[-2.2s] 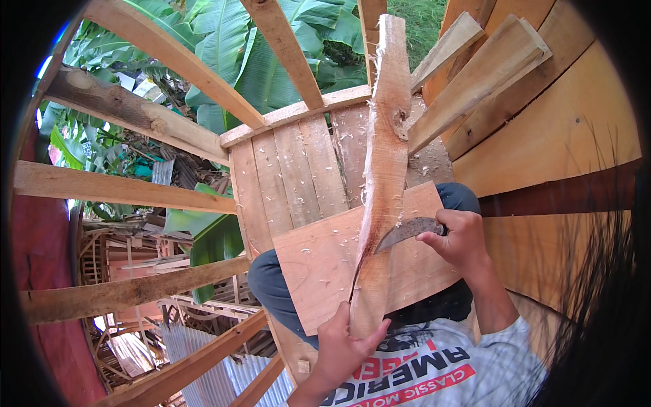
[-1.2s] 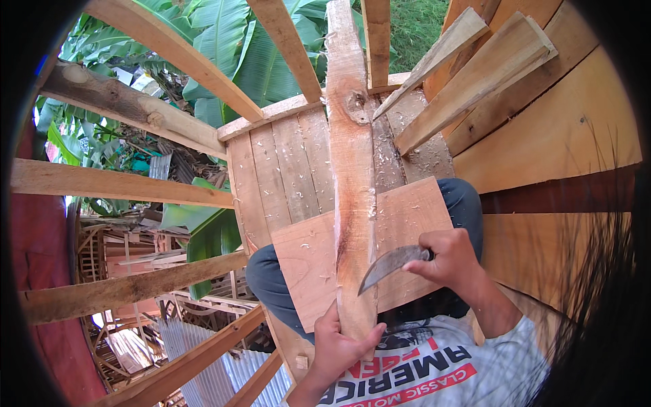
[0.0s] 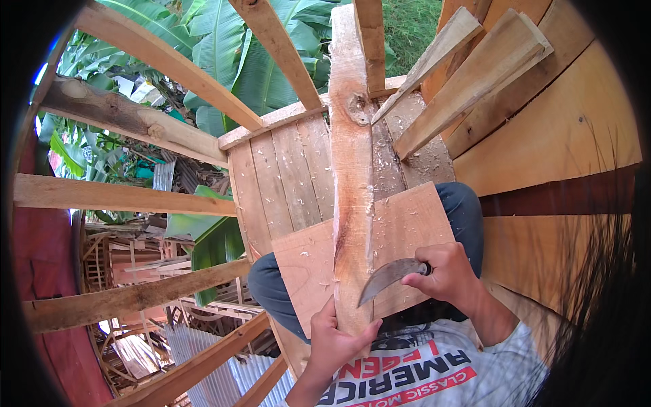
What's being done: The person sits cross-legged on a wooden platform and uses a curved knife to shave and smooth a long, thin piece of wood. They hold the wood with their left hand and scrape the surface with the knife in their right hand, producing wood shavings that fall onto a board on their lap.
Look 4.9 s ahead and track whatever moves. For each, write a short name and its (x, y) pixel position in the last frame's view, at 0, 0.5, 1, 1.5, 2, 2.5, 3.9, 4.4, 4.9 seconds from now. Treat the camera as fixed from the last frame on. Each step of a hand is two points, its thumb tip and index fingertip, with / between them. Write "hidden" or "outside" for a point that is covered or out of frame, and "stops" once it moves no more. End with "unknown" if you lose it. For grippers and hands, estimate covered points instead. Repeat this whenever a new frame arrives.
long knotted wooden slat: (353, 178) (379, 189) (374, 194) (342, 186) (415, 201) (371, 188) (369, 177) (407, 163) (370, 167)
curved knife: (398, 270) (416, 221) (404, 250) (385, 259) (453, 141) (397, 225) (411, 201) (433, 226) (413, 246)
left hand: (380, 322)/(363, 296) (388, 330)/(370, 305) (387, 324)/(367, 303) (380, 326)/(362, 297) (399, 350)/(390, 318) (398, 336)/(382, 302) (393, 320)/(370, 290) (403, 297)/(385, 270) (381, 307)/(390, 298)
right hand: (400, 281)/(426, 266) (413, 236)/(448, 221) (401, 261)/(432, 241) (385, 269)/(415, 251) (448, 159)/(465, 185) (395, 240)/(431, 214) (405, 214)/(438, 201) (411, 250)/(414, 240) (404, 257)/(417, 258)

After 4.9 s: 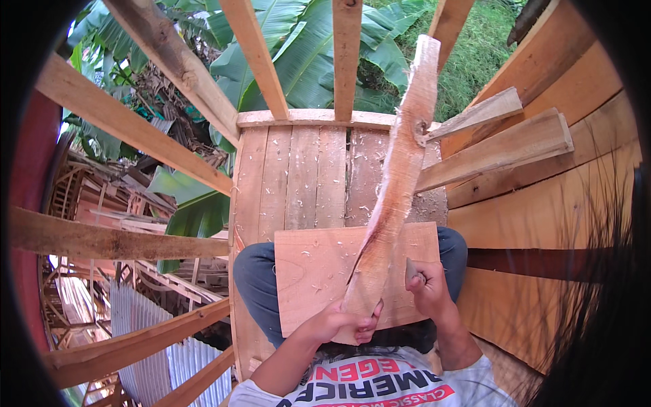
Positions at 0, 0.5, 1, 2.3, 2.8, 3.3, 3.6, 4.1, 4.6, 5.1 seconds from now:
long knotted wooden slat: (397, 193) (397, 199) (390, 179) (408, 188) (414, 197) (410, 188) (413, 195) (436, 230) (407, 197) (402, 205)
curved knife: (412, 273) (416, 247) (406, 265) (428, 254) (420, 262) (388, 278) (393, 276) (475, 200) (375, 280) (393, 251)
left hand: (372, 321)/(379, 315) (380, 340)/(383, 333) (355, 302)/(355, 293) (377, 316)/(380, 305) (379, 332)/(380, 318) (384, 326)/(383, 304) (384, 329)/(381, 305) (391, 355)/(391, 330) (377, 321)/(369, 295) (380, 326)/(371, 300)
right hand: (406, 280)/(409, 285) (412, 257)/(443, 254) (404, 273)/(413, 279) (388, 280)/(386, 256) (389, 283)/(386, 262) (389, 290)/(411, 287) (392, 288)/(424, 277) (455, 216)/(459, 236) (379, 292)/(405, 282) (394, 267)/(424, 265)

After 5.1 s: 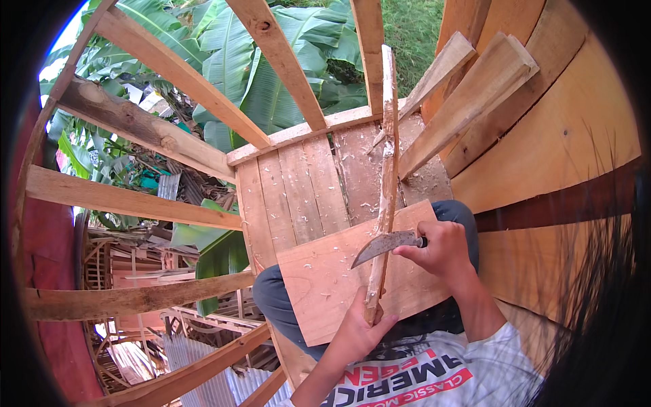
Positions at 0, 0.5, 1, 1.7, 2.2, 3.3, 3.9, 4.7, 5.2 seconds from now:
long knotted wooden slat: (388, 193) (381, 191) (370, 191) (375, 195) (371, 194) (393, 200) (391, 203) stops
curved knife: (391, 241) (395, 261) (387, 254) (389, 248) (386, 239) (390, 263) (404, 263) (417, 240) (386, 291)
left hand: (396, 317)/(383, 293) (400, 319)/(388, 295) (396, 320)/(385, 295) (397, 312)/(385, 289) (398, 304)/(385, 282) (389, 332)/(387, 304) (390, 334)/(389, 304) (393, 333)/(395, 303) (395, 331)/(395, 301)
right hand: (393, 256)/(428, 245) (395, 273)/(430, 253) (386, 264)/(422, 244) (388, 265)/(421, 249) (384, 257)/(414, 250) (408, 288)/(411, 298) (423, 291)/(425, 299) (419, 274)/(418, 282) (410, 298)/(413, 307)

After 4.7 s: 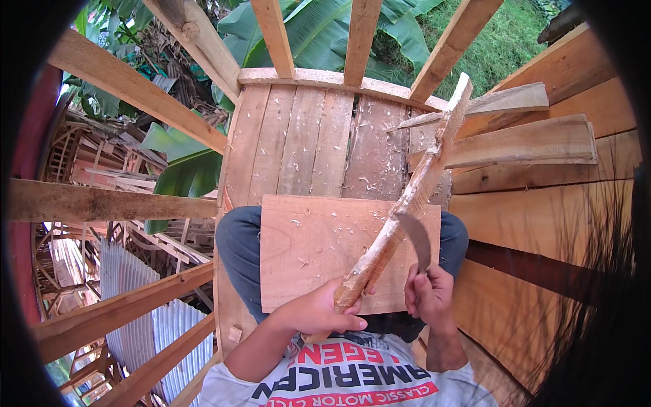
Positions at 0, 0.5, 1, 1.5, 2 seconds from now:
curved knife: (419, 241) (367, 279) (397, 244) (396, 251) (389, 255)
right hand: (409, 276)/(402, 282) (390, 296)/(388, 306) (399, 273)/(396, 280) (397, 289)/(395, 296) (402, 279)/(398, 288)

